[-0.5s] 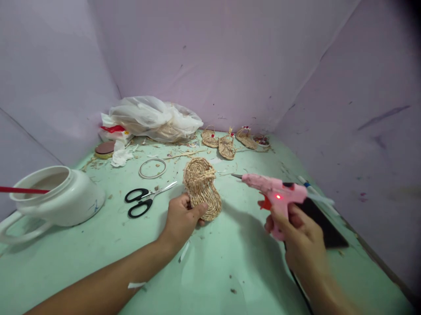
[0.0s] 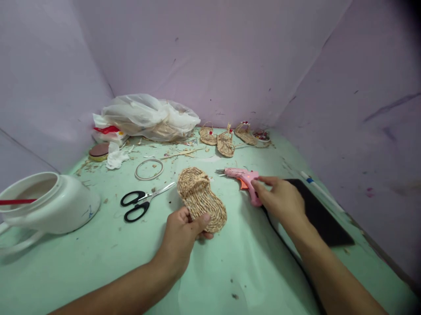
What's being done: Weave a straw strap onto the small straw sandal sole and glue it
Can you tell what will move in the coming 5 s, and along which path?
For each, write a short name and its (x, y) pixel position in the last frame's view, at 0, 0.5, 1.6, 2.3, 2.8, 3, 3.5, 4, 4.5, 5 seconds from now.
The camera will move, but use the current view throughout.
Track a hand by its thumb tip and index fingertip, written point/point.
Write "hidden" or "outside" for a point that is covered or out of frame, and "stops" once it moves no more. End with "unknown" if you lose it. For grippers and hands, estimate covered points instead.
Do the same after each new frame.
woven straw sandal: (201, 199) (208, 202) (214, 207) (218, 204) (172, 204) stops
crumpled white tissue: (116, 157) (116, 157) (116, 157) (116, 157) (116, 157) (116, 159) (126, 167) (150, 166) (183, 200) (171, 188)
left hand: (216, 214)/(210, 215) (218, 215)/(211, 209) (217, 238)/(212, 257) (183, 209)/(187, 209) (173, 211)/(179, 216) (178, 227)/(181, 229) (149, 197)/(160, 193) (134, 182)/(137, 161) (175, 195)/(181, 205) (155, 180)/(164, 183)
right hand: (250, 182)/(252, 184) (224, 204)/(218, 207) (216, 231)/(227, 193) (232, 238)/(223, 232) (173, 155)/(168, 141) (108, 158)/(119, 153) (109, 158)/(120, 156) (133, 164)/(122, 173) (183, 231)/(165, 207) (187, 219)/(178, 199)

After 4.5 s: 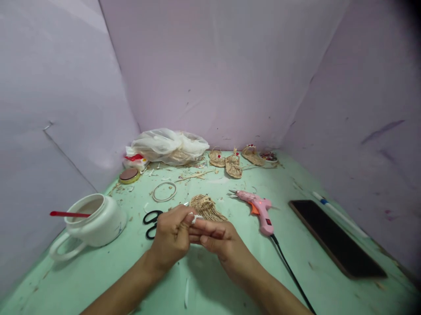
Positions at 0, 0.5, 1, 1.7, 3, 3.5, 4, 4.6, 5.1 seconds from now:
woven straw sandal: (207, 210) (207, 210) (207, 210) (209, 217) (232, 245) (220, 246) (223, 249) stops
crumpled white tissue: (196, 219) (186, 207) (188, 217) (159, 174) stops
left hand: (191, 213)/(195, 222) (175, 200)/(181, 202) (180, 212)/(185, 220) (194, 203)/(197, 199) (229, 254)/(224, 240) (201, 234)/(215, 222) (219, 240)/(224, 235) (217, 241)/(223, 238) (212, 242)/(220, 236)
right hand: (198, 241)/(184, 222) (201, 233)/(193, 216) (192, 246)/(182, 229) (216, 239)/(218, 224) (237, 248)/(234, 231) (239, 245)/(232, 231) (238, 245)/(230, 231) (238, 246)/(230, 233) (239, 248)/(231, 231)

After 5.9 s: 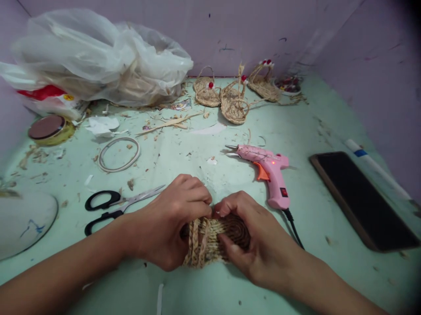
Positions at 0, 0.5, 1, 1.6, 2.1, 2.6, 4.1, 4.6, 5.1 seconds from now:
woven straw sandal: (212, 239) (211, 240) (211, 240) (211, 241) (211, 241) (210, 241) (211, 242) (212, 242) (204, 250)
left hand: (187, 240)/(208, 231) (187, 241)/(210, 234) (189, 241)/(213, 234) (190, 241)/(216, 235) (189, 241)/(216, 235) (187, 239)/(214, 235) (191, 239)/(210, 236) (189, 239)/(210, 237) (175, 209)/(206, 177)
right hand: (231, 237)/(222, 219) (231, 239)/(222, 221) (231, 239)/(222, 223) (232, 238)/(221, 222) (231, 239)/(222, 223) (232, 239)/(221, 223) (225, 258)/(225, 237) (225, 259)/(225, 240) (224, 290)/(212, 220)

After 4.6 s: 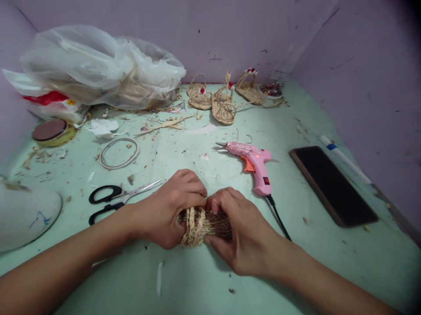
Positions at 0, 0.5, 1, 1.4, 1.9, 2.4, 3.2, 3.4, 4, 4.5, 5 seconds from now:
woven straw sandal: (205, 225) (197, 231) (187, 220) (196, 210) (200, 197) (203, 185) (211, 177) (206, 185) (203, 190) (188, 185) (187, 194)
pink hot glue gun: (254, 157) (254, 157) (254, 157) (254, 157) (254, 157) (254, 157) (254, 157) (254, 157) (254, 157) (251, 158) (280, 153)
left hand: (185, 224)/(203, 221) (171, 194)/(197, 166) (147, 224)/(171, 205) (155, 220)/(175, 198) (172, 212)/(175, 199) (170, 189)/(171, 170) (180, 211)/(179, 201) (172, 202)/(166, 184) (211, 247)/(207, 228) (178, 224)/(176, 224) (174, 226)/(168, 234)
right hand: (217, 239)/(215, 221) (215, 264)/(203, 204) (213, 228)/(214, 218) (218, 222)/(218, 203) (224, 190)/(223, 182) (242, 182)/(238, 167) (257, 191)/(247, 166) (252, 197)/(245, 172) (220, 257)/(218, 201) (247, 174)/(264, 185) (288, 189)/(270, 163)

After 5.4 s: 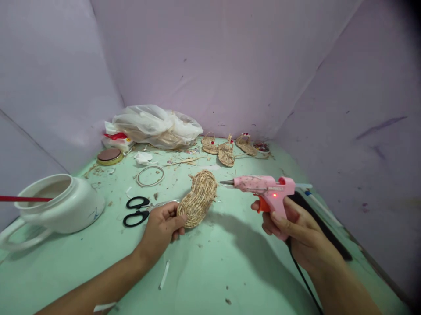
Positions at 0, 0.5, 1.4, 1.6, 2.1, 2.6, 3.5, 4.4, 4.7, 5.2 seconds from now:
woven straw sandal: (198, 199) (197, 200) (204, 190) (204, 190) (204, 190) (204, 190) (200, 202) stops
pink hot glue gun: (270, 190) (258, 195) (231, 217) (231, 216) (264, 191) (258, 191) (245, 205) (246, 205) stops
left hand: (189, 215)/(184, 222) (184, 208)/(181, 196) (208, 209)/(208, 217) (194, 197)/(194, 207) (142, 185)/(141, 169) (174, 190)/(169, 182) (192, 215)/(187, 221) stops
right hand: (272, 211)/(262, 205) (260, 216)/(250, 213) (236, 239)/(226, 229) (236, 235)/(228, 229) (261, 209)/(254, 203) (256, 211)/(251, 208) (245, 224)/(236, 213) (246, 224)/(242, 218) (248, 223)/(243, 216) (249, 223)/(246, 217)

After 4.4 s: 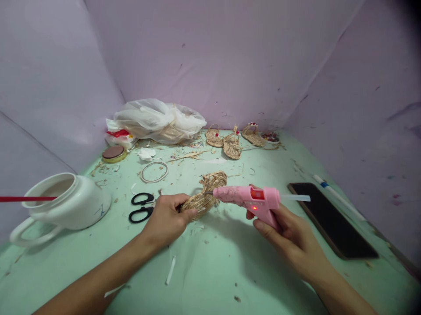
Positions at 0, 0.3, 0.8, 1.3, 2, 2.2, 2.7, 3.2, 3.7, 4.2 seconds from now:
woven straw sandal: (204, 198) (204, 197) (204, 197) (206, 197) (207, 195) (207, 195) (211, 195) stops
pink hot glue gun: (254, 199) (255, 198) (257, 198) (260, 195) (264, 193) (274, 189) (283, 188) (271, 189) (270, 190) (269, 193)
right hand: (254, 220)/(249, 214) (257, 219)/(250, 211) (258, 219)/(254, 212) (259, 215)/(257, 210) (263, 213)/(261, 210) (268, 209)/(264, 197) (281, 203)/(269, 195) (273, 204)/(263, 198) (272, 205)/(265, 205) (272, 207)/(267, 212)

